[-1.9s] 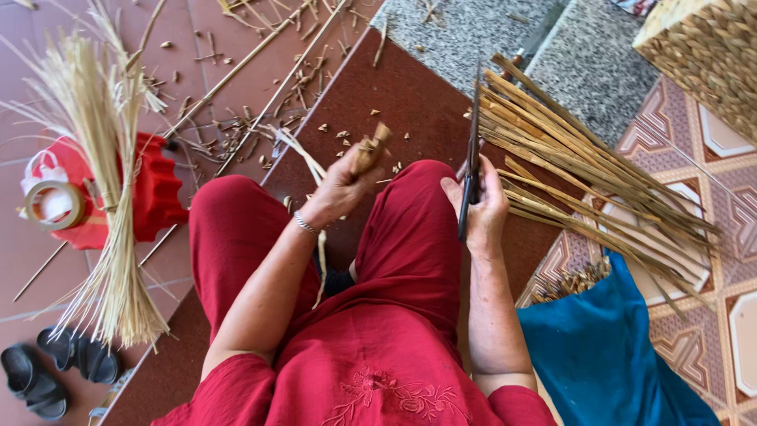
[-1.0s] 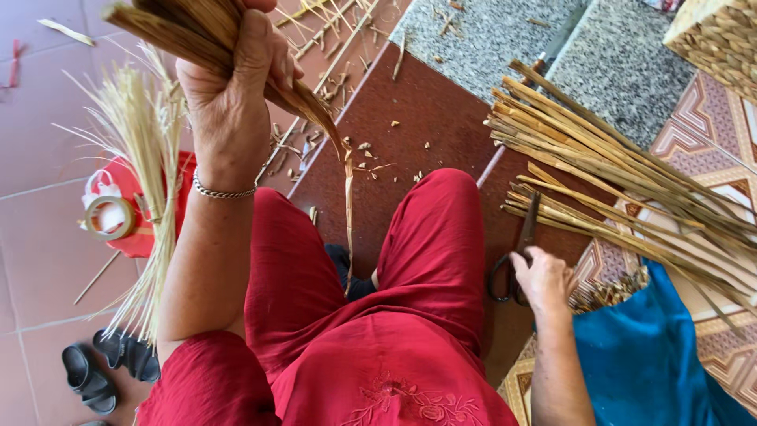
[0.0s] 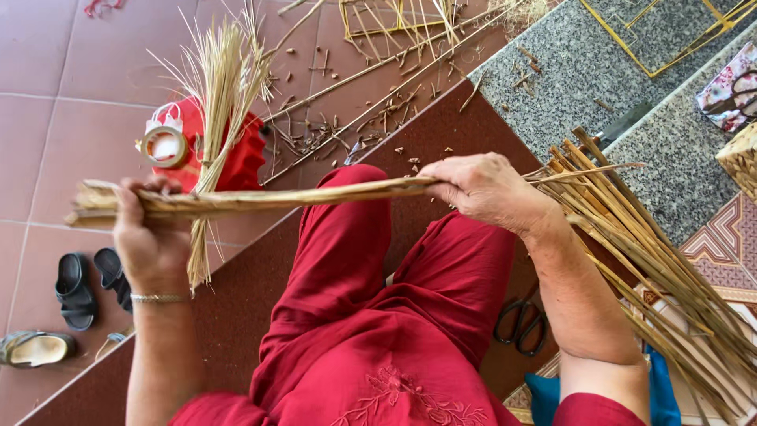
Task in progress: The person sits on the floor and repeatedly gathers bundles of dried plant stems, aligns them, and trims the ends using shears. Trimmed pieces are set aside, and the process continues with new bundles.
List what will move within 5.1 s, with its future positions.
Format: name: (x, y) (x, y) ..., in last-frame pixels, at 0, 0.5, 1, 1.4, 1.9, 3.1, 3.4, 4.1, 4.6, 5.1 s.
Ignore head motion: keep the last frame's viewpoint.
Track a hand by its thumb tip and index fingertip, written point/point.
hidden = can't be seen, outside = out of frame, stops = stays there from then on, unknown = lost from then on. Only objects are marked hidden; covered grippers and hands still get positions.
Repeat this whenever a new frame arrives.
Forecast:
black metal shears: (525, 310) (525, 310) (525, 310) (525, 310) (543, 307) (455, 205) (447, 190) (421, 213) (433, 206) (471, 163)
bundle of dried stems: (319, 194) (389, 204) (388, 178) (372, 157) (372, 157) (346, 158) (345, 161) (353, 162) (352, 163) (360, 169)
left hand: (121, 189)/(140, 190) (164, 209)/(132, 198) (405, 182)/(410, 161) (388, 151)/(389, 163) (389, 156)/(389, 151) (366, 158)/(367, 164) (366, 159)/(366, 154) (369, 160)/(370, 152) (371, 165)/(371, 159) (378, 176)/(379, 168)
right hand: (430, 190)/(424, 175) (425, 197)/(423, 195) (446, 182)/(455, 164) (528, 333)/(555, 325) (520, 322)/(551, 313) (469, 213)/(447, 178) (459, 195)/(435, 176) (436, 223)/(421, 191) (444, 211)/(423, 193) (472, 179)/(461, 141)

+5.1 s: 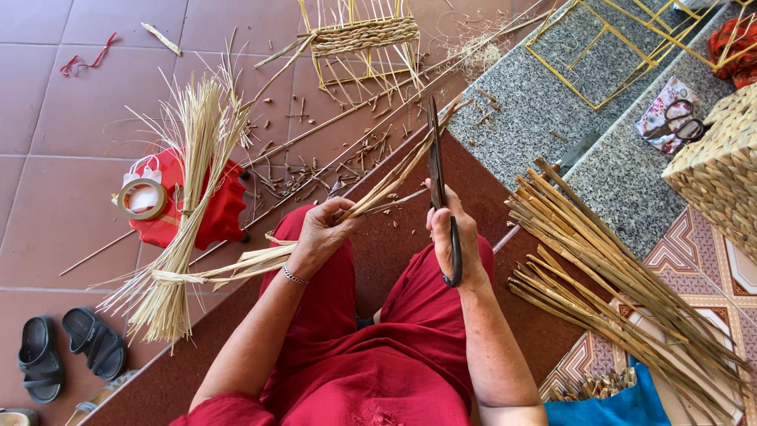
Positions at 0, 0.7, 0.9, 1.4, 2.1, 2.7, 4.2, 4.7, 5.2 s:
black metal shears: (440, 195) (513, 283) (516, 346) (490, 357) (490, 378) stops
bundle of dried stems: (343, 215) (325, 157) (347, 121) (423, 144) (542, 231) (640, 369) (627, 340) (627, 340) hidden
bundle of dried stems: hidden hidden hidden hidden hidden hidden (601, 280) (595, 279) (612, 268)
left hand: (360, 220)/(360, 213) (343, 159)/(341, 160) (356, 134)/(348, 136) (440, 151)/(443, 151) (576, 261)/(592, 233) (443, 210)/(447, 193) (414, 212)/(415, 204) (413, 212)/(413, 206) (418, 216)/(419, 210)
right hand: (443, 215)/(430, 185) (495, 293)/(519, 281) (507, 350)/(528, 337) (491, 382)/(508, 368) (527, 232)/(516, 222) (664, 369)/(650, 364) (578, 276)/(583, 261) (573, 274)/(574, 266) (597, 259)/(597, 248)

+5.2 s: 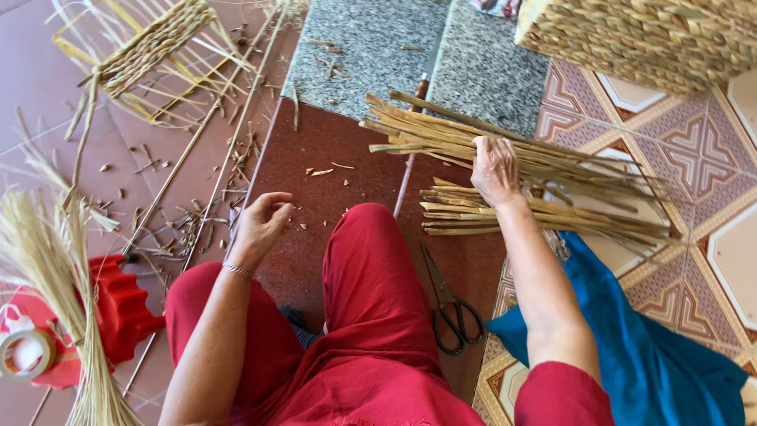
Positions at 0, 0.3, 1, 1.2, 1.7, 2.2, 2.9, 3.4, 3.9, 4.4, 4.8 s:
bundle of dried stems: (497, 154) (398, 177) (300, 224) (297, 224) (303, 227) (309, 226) (310, 217) (309, 221) (310, 223) (211, 228) (8, 241)
left hand: (292, 207)/(292, 198) (314, 208)/(307, 183) (243, 196)/(253, 172) (239, 199)/(247, 172) (225, 204)/(231, 168) (254, 206)/(262, 172) (285, 206)/(284, 182) (265, 205)/(281, 181) (250, 200)/(264, 179) (88, 222)/(109, 204) outside
right hand: (481, 152)/(475, 142) (386, 170)/(371, 152) (294, 220)/(298, 195) (292, 214)/(296, 205) (307, 216)/(305, 213) (302, 206)/(299, 205) (297, 197)/(298, 195) (297, 205)/(297, 203) (303, 208)/(299, 201) (422, 241)/(425, 233) (448, 313)/(458, 298)

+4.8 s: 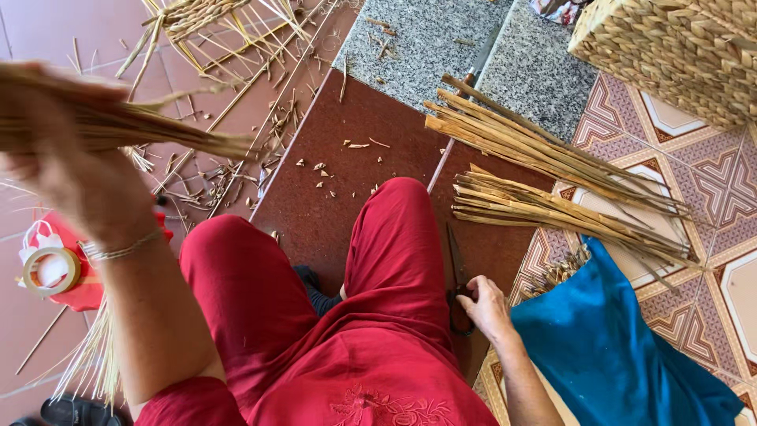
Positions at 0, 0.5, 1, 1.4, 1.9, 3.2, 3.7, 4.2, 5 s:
black metal shears: (458, 282) (458, 278) (468, 240) (347, 170) (338, 156) (337, 169) (337, 171) (340, 167) (353, 163)
bundle of dried stems: (106, 124) (261, 157) (260, 150) (271, 160) (274, 160) (283, 165) stops
left hand: (56, 95)/(74, 84) (269, 131)/(271, 127) (278, 139)/(278, 138) (293, 151)/(292, 146) (297, 155)/(299, 151) (306, 162)/(307, 153) stops
right hand: (461, 297)/(474, 284) (463, 304)/(477, 289) (471, 257)/(463, 232) (371, 185)/(348, 149) (352, 173)/(339, 145) (352, 185)/(335, 161) (356, 189)/(336, 156) (362, 180)/(337, 168) (370, 180)/(347, 156)

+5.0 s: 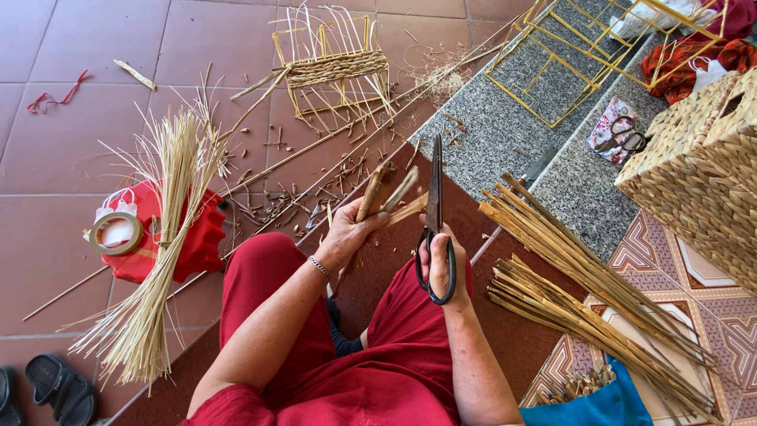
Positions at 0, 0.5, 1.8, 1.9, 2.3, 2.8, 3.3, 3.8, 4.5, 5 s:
black metal shears: (435, 222) (410, 242) (409, 244) (408, 244) (412, 236) (411, 236) (414, 235) (407, 244) (409, 235) (416, 231)
left hand: (386, 215)/(386, 209) (375, 201)/(376, 196) (383, 210)/(379, 210) (385, 211)/(380, 212) (380, 208)/(385, 215) (378, 206)/(386, 219) (382, 210)/(389, 224) (382, 210)/(377, 211) (390, 215)/(383, 214) (392, 220)/(391, 215)
right hand: (442, 241)/(421, 219) (419, 260)/(408, 228) (416, 264)/(404, 232) (414, 261)/(405, 231) (409, 253)/(407, 232) (412, 254)/(410, 229) (415, 248)/(406, 240) (402, 264)/(409, 233) (407, 249)/(403, 234) (417, 251)/(406, 228)

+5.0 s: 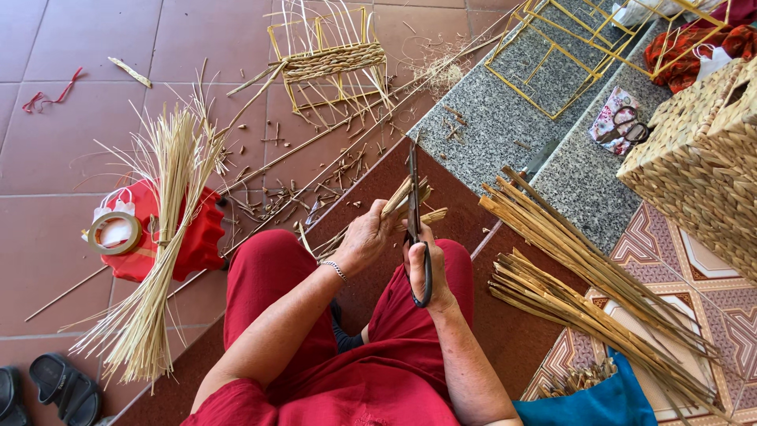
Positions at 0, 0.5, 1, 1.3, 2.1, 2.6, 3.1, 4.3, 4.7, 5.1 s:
black metal shears: (416, 225) (484, 267) (488, 353) (481, 352) (489, 327) (489, 327) (489, 327) (491, 349) (475, 308) (403, 237)
bundle of dried stems: (381, 219) (354, 192) (313, 131) (305, 138) (324, 255) (329, 255) (362, 233) (318, 227) stops
left hand: (393, 214)/(392, 209) (372, 190)/(370, 184) (331, 108)/(335, 103) (304, 107)/(318, 110) (174, 278)/(208, 276) (157, 323)/(191, 322) (347, 264)/(336, 216) (333, 219)/(336, 226) (331, 218)/(336, 229) (331, 222)/(332, 236)
right hand: (418, 245)/(407, 222) (471, 275)/(483, 265) (483, 366)/(501, 348) (482, 370)/(494, 356) (381, 226)/(368, 218) (382, 223)/(373, 226) (380, 219)/(372, 222) (480, 373)/(510, 356) (465, 324)/(481, 299) (391, 269)/(414, 232)

